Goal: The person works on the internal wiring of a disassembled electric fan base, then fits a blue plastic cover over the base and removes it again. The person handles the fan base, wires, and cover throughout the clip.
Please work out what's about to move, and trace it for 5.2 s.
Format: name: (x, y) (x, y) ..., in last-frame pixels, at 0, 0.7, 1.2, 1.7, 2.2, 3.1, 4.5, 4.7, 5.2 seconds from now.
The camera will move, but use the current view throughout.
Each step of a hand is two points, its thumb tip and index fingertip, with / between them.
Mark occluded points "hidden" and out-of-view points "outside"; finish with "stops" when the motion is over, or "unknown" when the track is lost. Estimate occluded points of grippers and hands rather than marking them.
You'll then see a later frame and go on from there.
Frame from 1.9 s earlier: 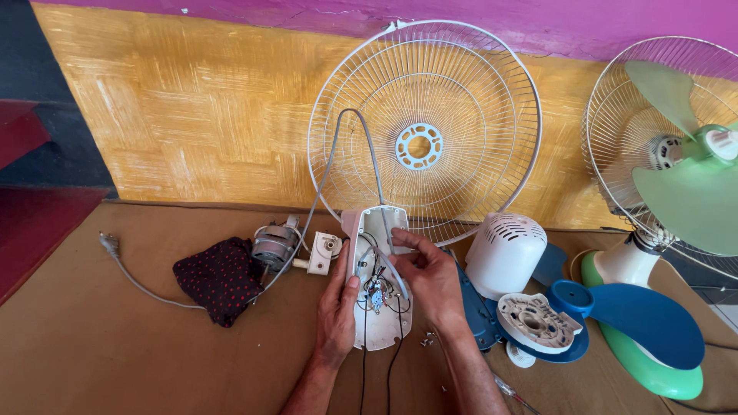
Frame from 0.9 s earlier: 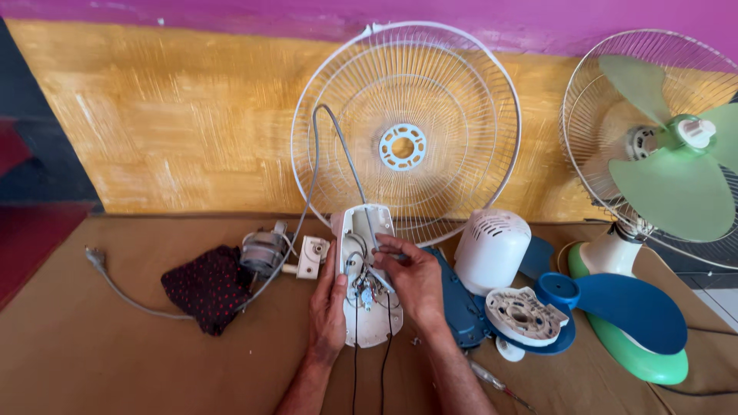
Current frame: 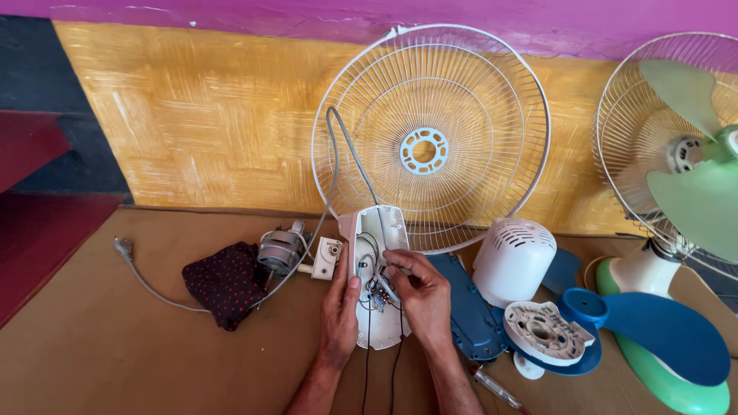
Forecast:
white fan base housing: (377, 277) (377, 276) (379, 275) (380, 277) (371, 266) (371, 267) (367, 264) stops
gray power cord with plug: (337, 159) (343, 155) (342, 156) (338, 155) (332, 147) (336, 144) (326, 141) (328, 138) (327, 133)
left hand: (354, 278)/(346, 247) (353, 279)/(348, 246) (354, 278)/(348, 247) (353, 278)/(347, 245) (338, 260)/(340, 235) (341, 260)/(341, 236) (339, 259)/(339, 234) stops
right hand: (392, 269)/(388, 253) (391, 262)/(395, 246) (400, 266)/(398, 254) (399, 269)/(396, 256) (380, 257)/(383, 248) (383, 265)/(384, 251) (380, 261)/(383, 248) (382, 253)/(384, 239) (384, 243)/(385, 233)

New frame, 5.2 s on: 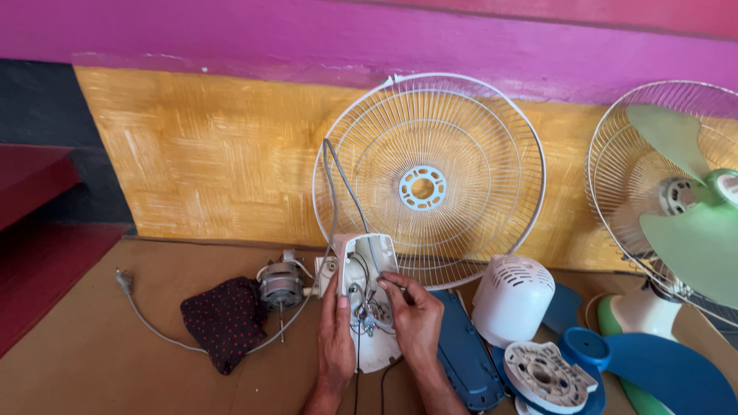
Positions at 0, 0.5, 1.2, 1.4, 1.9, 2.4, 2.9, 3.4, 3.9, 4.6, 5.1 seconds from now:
white fan base housing: (369, 302) (372, 300) (376, 304) (380, 308) (383, 313) (384, 316) (382, 317) (378, 319) stops
gray power cord with plug: (332, 188) (349, 205) (349, 205) (349, 205) (349, 205) (349, 205) (350, 218) (335, 195) (329, 183) (308, 178) (301, 174)
left hand: (340, 297)/(341, 270) (340, 297)/(340, 270) (346, 304)/(344, 272) (348, 305)/(349, 273) (362, 308)/(357, 277) (363, 305)/(358, 282) (385, 249)/(377, 241) (342, 202)/(347, 205) (383, 251)/(378, 243) (360, 241)/(359, 242) (353, 232)/(348, 239)
right hand: (385, 284)/(387, 274) (404, 272)/(398, 256) (415, 285)/(404, 269) (427, 298)/(411, 281) (354, 340)/(420, 278) (353, 336)/(431, 283) (354, 341)/(422, 281) (350, 344)/(415, 283) stops

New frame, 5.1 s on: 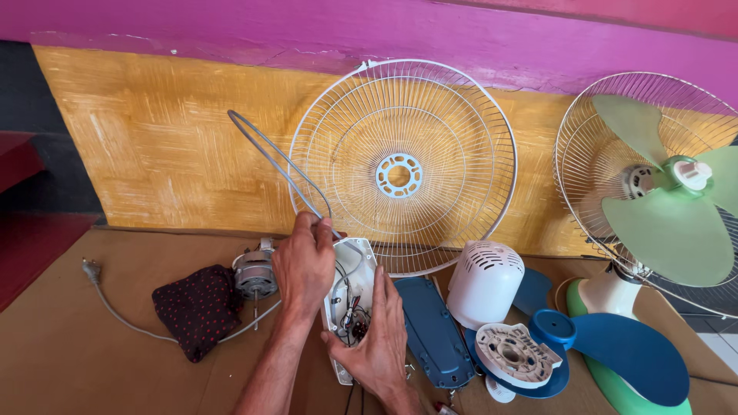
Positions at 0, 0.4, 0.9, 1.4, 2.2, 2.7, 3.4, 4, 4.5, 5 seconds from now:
white fan base housing: (351, 309) (352, 308) (355, 306) (363, 301) (368, 293) (360, 285) (362, 279) (359, 285) stops
gray power cord with plug: (268, 159) (249, 168) (225, 194) (215, 304) stops
left hand: (325, 219)/(321, 226) (337, 221)/(328, 235) (331, 220)/(330, 227) (336, 289)/(334, 265) (350, 311)/(341, 276) (339, 298)/(329, 265) (337, 292)/(332, 261) (335, 299)/(332, 266) stops
right hand: (326, 336)/(386, 267) (328, 334)/(387, 267) (330, 332)/(392, 266) (337, 320)/(402, 262) (359, 296)/(406, 258) (361, 300)/(401, 261) (368, 295)/(398, 268) stops

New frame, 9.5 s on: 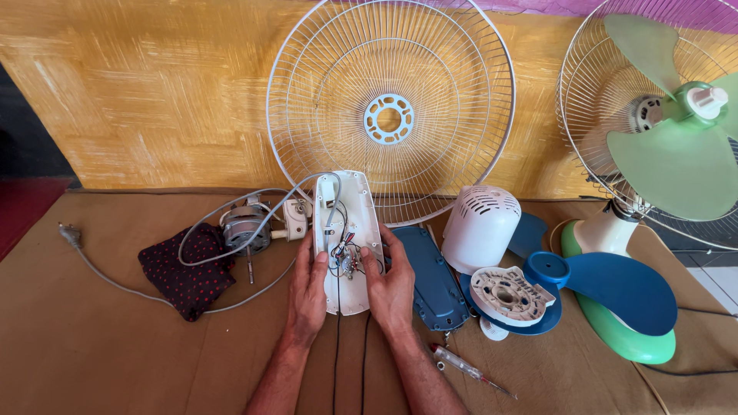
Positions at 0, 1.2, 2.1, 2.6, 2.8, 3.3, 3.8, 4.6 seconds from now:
right hand: (364, 249)/(380, 224) (363, 249)/(381, 225) (358, 254)/(360, 245) (354, 258)/(355, 241) (345, 264)/(341, 242) (343, 272)/(337, 250) (346, 266)/(349, 245) (349, 219)/(364, 192)

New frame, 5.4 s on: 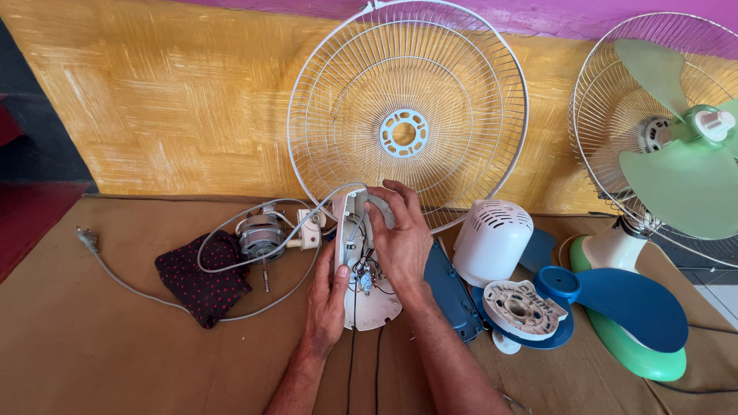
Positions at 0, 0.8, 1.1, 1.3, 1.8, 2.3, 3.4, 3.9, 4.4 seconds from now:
white fan base housing: (364, 259) (369, 260) (366, 258) (366, 259) (377, 269) (371, 267) (370, 268) (370, 269) (363, 265)
right hand: (365, 208)/(373, 193) (386, 224)/(385, 202) (390, 230)/(391, 202) (400, 229)/(403, 207) (405, 249)/(408, 231) (398, 246)/(408, 214) (376, 227)/(381, 194) (376, 223)/(378, 191) (402, 221)/(403, 199)

